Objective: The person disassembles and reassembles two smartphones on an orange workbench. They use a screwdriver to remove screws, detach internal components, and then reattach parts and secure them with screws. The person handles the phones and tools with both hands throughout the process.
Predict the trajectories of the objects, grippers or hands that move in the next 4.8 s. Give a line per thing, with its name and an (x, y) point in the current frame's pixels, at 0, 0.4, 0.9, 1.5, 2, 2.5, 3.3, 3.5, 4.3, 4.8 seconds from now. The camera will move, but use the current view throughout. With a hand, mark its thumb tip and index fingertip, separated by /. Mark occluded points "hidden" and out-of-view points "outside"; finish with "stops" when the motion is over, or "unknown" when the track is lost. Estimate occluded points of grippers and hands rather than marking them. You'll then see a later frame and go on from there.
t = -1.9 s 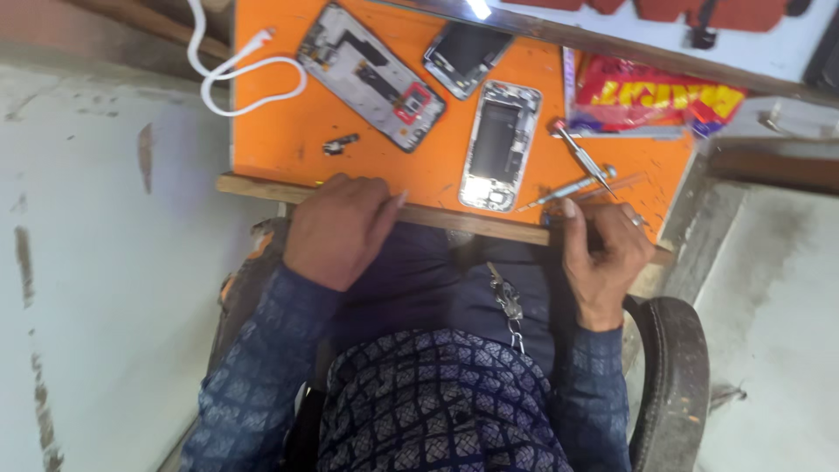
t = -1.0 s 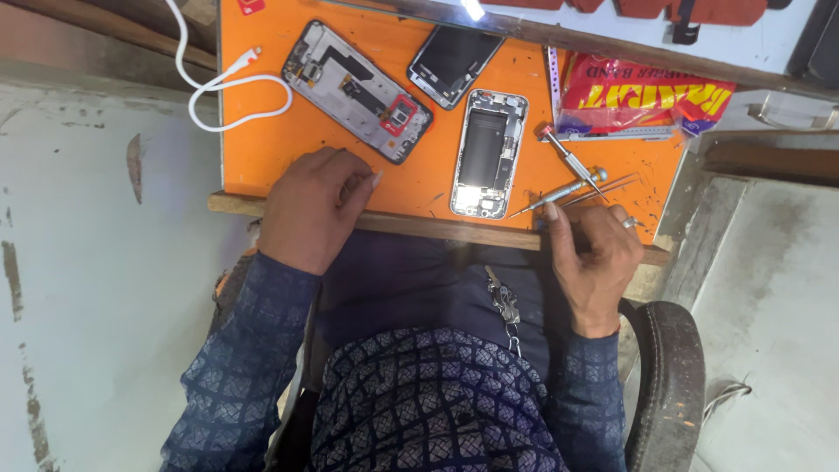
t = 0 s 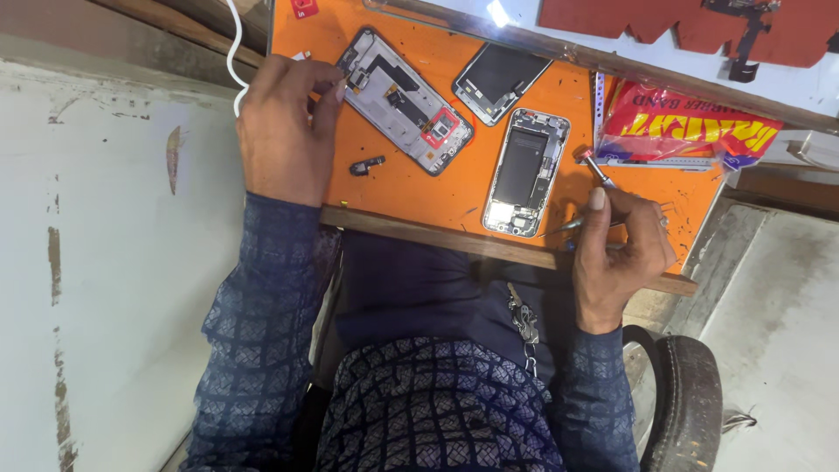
small black and silver phone component: (349, 79) (350, 87) (351, 86) (394, 101) (398, 99) (384, 105) (397, 112) hidden hidden hidden
left hand: (339, 88)/(333, 76) (361, 93)/(356, 71) (361, 92)/(356, 70) (389, 109)/(400, 86) (391, 113)/(400, 88) (385, 119)/(387, 93) (398, 118)/(386, 107) (441, 122)/(439, 112) (397, 109)/(391, 102) (450, 140)/(446, 133)
right hand: (602, 191)/(600, 204) (599, 189)/(600, 198) (601, 189)/(598, 202) (605, 188)/(605, 197) (605, 187)/(605, 199) (605, 187)/(602, 202) (611, 186)/(608, 199) (621, 192)/(608, 202) (619, 188)/(608, 197) (616, 186)/(608, 195)

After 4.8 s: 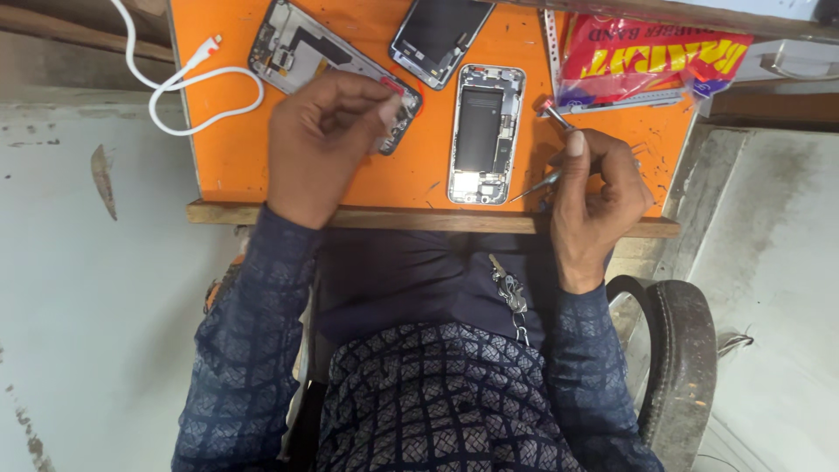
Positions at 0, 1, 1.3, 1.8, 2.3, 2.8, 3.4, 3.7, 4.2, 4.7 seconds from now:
small black and silver phone component: hidden hidden (279, 61) (275, 63) (273, 64) (305, 89) (271, 68) (273, 64) (272, 67) (280, 60)
left hand: (392, 108)/(387, 100) (310, 72)/(295, 63) (287, 61)/(266, 49) (283, 73)/(279, 39) (288, 78)/(277, 57) (313, 107)/(299, 88) (289, 88)/(276, 53) (288, 82)/(277, 51) (289, 78)/(275, 59) (286, 60)/(278, 35)

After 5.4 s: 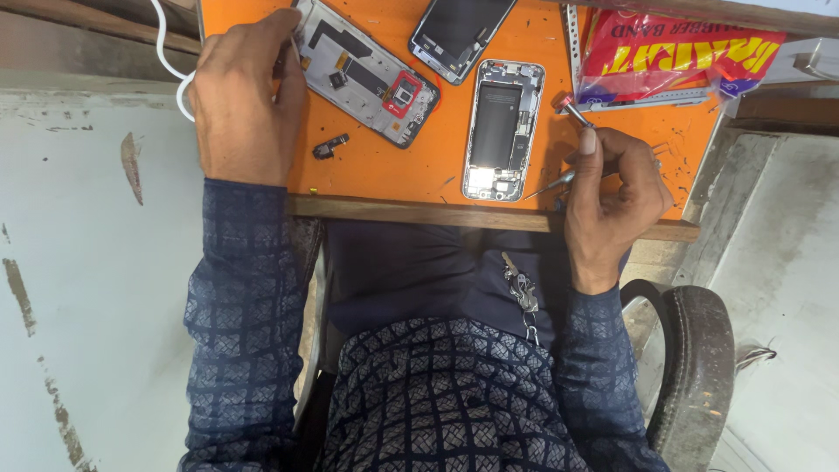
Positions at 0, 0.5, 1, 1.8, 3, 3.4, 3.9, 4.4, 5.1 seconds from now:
small black and silver phone component: (287, 55) (299, 55) (296, 55) (346, 59) (547, 96) (551, 95) (558, 88) (537, 96) (535, 101)
left hand: (288, 61)/(288, 26) (308, 69)/(303, 43) (309, 69)/(299, 54) (348, 56)/(322, 29) (537, 95)/(529, 76) (542, 90)/(535, 75) (527, 70)/(519, 53) (503, 125)/(511, 108) (511, 122)/(504, 115)
right hand: (590, 132)/(591, 142) (590, 134)/(590, 141) (588, 133)/(589, 140) (598, 132)/(593, 140) (576, 86)/(556, 79) (563, 95)/(561, 73) (568, 89)/(569, 74) (548, 101)/(556, 93) (547, 104)/(556, 97)

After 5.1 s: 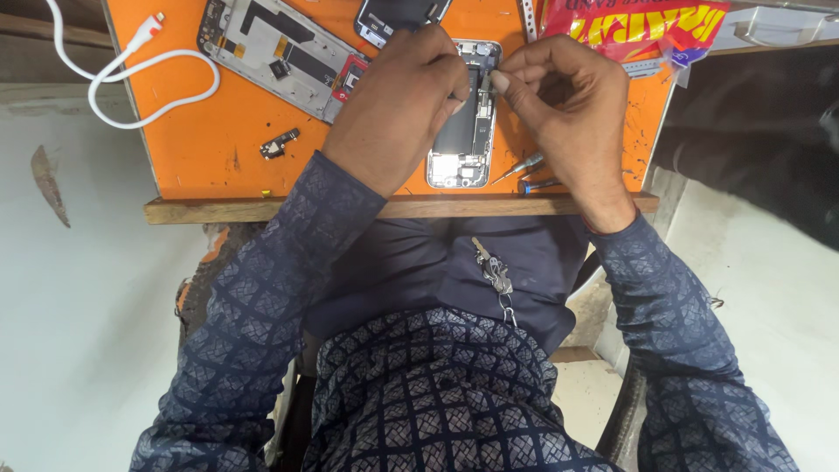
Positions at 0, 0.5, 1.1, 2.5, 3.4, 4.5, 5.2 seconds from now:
left hand: (462, 102)/(454, 95) (461, 98)/(454, 94) (459, 104)/(457, 94) (466, 108)/(484, 68) (451, 114)/(482, 79) stops
right hand: (497, 81)/(506, 73) (500, 81)/(504, 70) (501, 82)/(499, 62) (522, 69)/(517, 60) (532, 117)/(526, 98) (505, 125)/(503, 84) (504, 121)/(504, 86)

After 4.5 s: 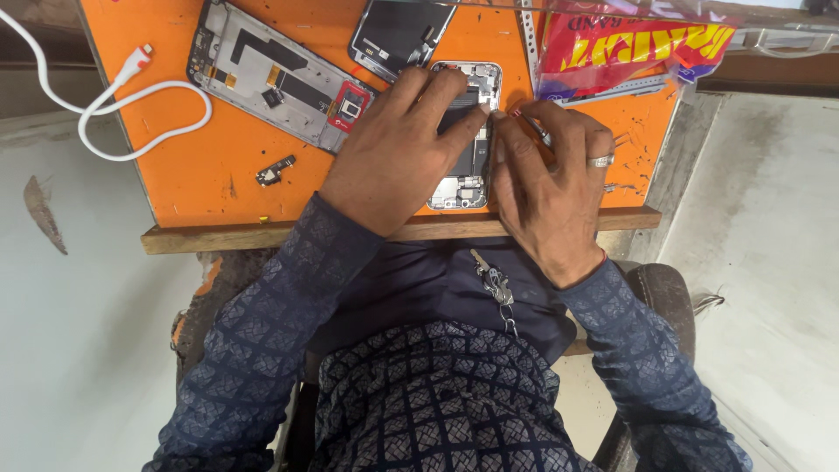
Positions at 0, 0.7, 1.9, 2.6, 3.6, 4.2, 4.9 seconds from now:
open silver phone chassis with black battery: (465, 136) (465, 136) (464, 138) (506, 126) (571, 221) (559, 224) (552, 233)
left hand: (454, 147)/(477, 107) (456, 148)/(479, 107) (453, 82)/(437, 77) (503, 107)/(473, 44) (650, 254)/(649, 195) (640, 259)/(636, 202) (649, 247)/(645, 188)
right hand: (505, 155)/(503, 117) (504, 151)/(503, 118) (431, 194)/(511, 133) (482, 202)/(564, 96) (647, 218)/(677, 189) (644, 225)/(670, 207) (666, 234)/(673, 207)

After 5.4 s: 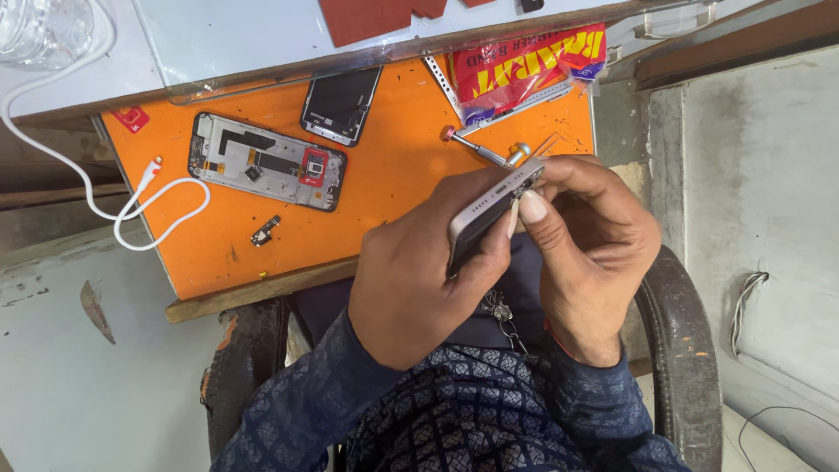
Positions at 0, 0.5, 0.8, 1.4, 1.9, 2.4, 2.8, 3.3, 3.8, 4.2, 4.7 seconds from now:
open silver phone chassis with black battery: (489, 223) (515, 229) (484, 226) (479, 230) (480, 227) (475, 226) (474, 228) (469, 222) (453, 215) (439, 211) (433, 202)
left hand: (511, 229)/(499, 182) (517, 243)/(515, 186) (514, 227)/(499, 185) (509, 223)/(492, 190) (511, 221)/(495, 179) (508, 221)/(491, 180) (498, 214)/(480, 153) (488, 211)/(470, 139) (470, 196)/(453, 152) (452, 187)/(438, 148) (448, 182)/(429, 142)
right hand: (523, 200)/(537, 178) (526, 205)/(545, 186) (520, 208)/(536, 182) (516, 211)/(530, 182) (518, 208)/(530, 175) (514, 210)/(527, 178) (514, 208)/(529, 167) (507, 201)/(524, 160) (489, 187)/(500, 144) (487, 172)/(481, 139) (461, 188)/(474, 146)

